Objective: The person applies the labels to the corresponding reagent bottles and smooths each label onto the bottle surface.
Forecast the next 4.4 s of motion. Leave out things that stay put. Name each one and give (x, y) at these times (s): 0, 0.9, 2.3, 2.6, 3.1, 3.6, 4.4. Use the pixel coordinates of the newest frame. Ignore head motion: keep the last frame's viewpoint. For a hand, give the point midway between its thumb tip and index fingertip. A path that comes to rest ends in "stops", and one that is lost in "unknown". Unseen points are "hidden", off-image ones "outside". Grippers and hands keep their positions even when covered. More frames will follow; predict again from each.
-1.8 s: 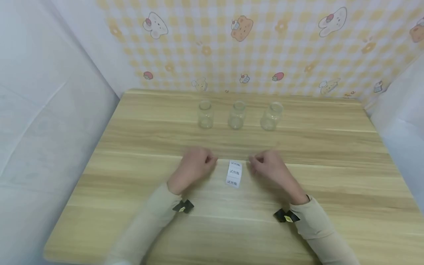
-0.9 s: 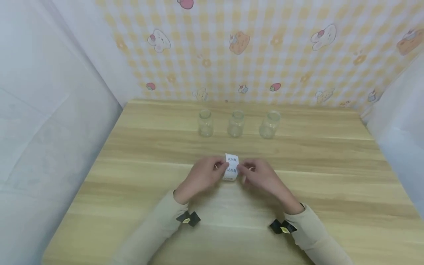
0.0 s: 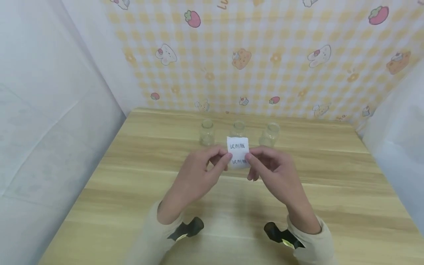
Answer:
white label backing strip: (239, 153) (240, 159) (243, 167) (239, 164) (238, 164) (233, 166) (231, 178)
small white printed label: (237, 146) (239, 152) (243, 157) (234, 153) (232, 152) (215, 143) (227, 151)
small white printed label: (239, 161) (241, 167) (241, 169) (238, 169) (238, 171) (233, 171) (231, 175)
left hand: (229, 161) (236, 162) (239, 162) (232, 156) (225, 151) (207, 141) (219, 150)
right hand: (243, 159) (243, 165) (241, 167) (242, 167) (242, 169) (237, 168) (235, 161)

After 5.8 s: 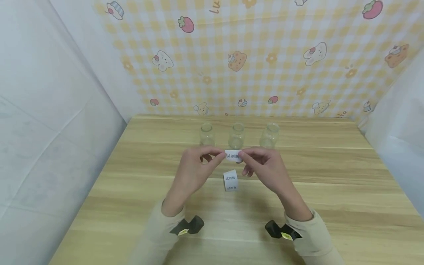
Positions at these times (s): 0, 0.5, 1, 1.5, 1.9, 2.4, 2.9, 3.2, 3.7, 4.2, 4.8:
small white printed label: (233, 156) (231, 155) (230, 154) (222, 146) (210, 134) (204, 140) (204, 144) stops
left hand: (224, 155) (223, 155) (222, 155) (215, 149) (203, 137) (197, 141) (197, 146) stops
right hand: (237, 157) (235, 156) (236, 156) (226, 147) (213, 135) (206, 141) (206, 145) stops

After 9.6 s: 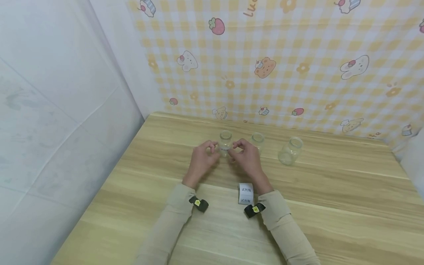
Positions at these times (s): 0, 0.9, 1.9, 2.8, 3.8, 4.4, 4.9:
white label backing strip: (246, 194) (246, 194) (246, 194) (255, 176) (261, 173) (266, 181) (267, 183)
small white printed label: (246, 190) (246, 190) (246, 190) (254, 173) (260, 169) (264, 173) (266, 175)
left hand: (214, 154) (213, 153) (219, 163) (247, 176) (261, 181) (263, 185) (263, 184)
right hand: (229, 150) (227, 151) (239, 156) (263, 174) (264, 183) (265, 187) (266, 188)

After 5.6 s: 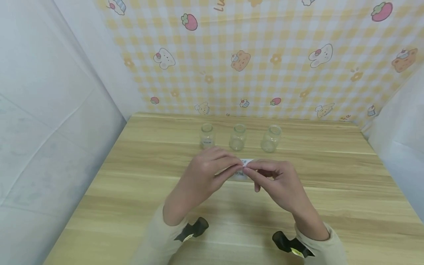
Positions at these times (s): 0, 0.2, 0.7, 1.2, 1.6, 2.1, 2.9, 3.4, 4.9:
white label backing strip: (242, 170) (242, 169) (238, 167) (239, 163) (234, 169) (218, 207) (226, 206) stops
small white printed label: (244, 163) (243, 161) (237, 158) (231, 152) (216, 145) (220, 148) (240, 157) (241, 157) (242, 151)
left hand: (239, 168) (240, 166) (233, 159) (223, 151) (208, 143) (212, 147) (237, 164) (230, 154) (233, 149)
right hand: (243, 173) (243, 171) (243, 170) (242, 171) (238, 178) (220, 207) (241, 157) (246, 157) (248, 153)

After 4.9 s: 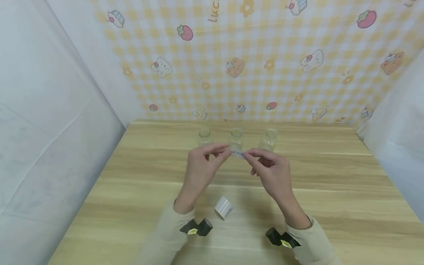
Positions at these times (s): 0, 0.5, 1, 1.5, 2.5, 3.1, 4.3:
small white printed label: (237, 154) (242, 139) (238, 134) (238, 145) (236, 149) stops
left hand: (228, 152) (234, 141) (231, 135) (232, 146) (230, 149) stops
right hand: (244, 156) (247, 141) (241, 135) (239, 145) (238, 149) stops

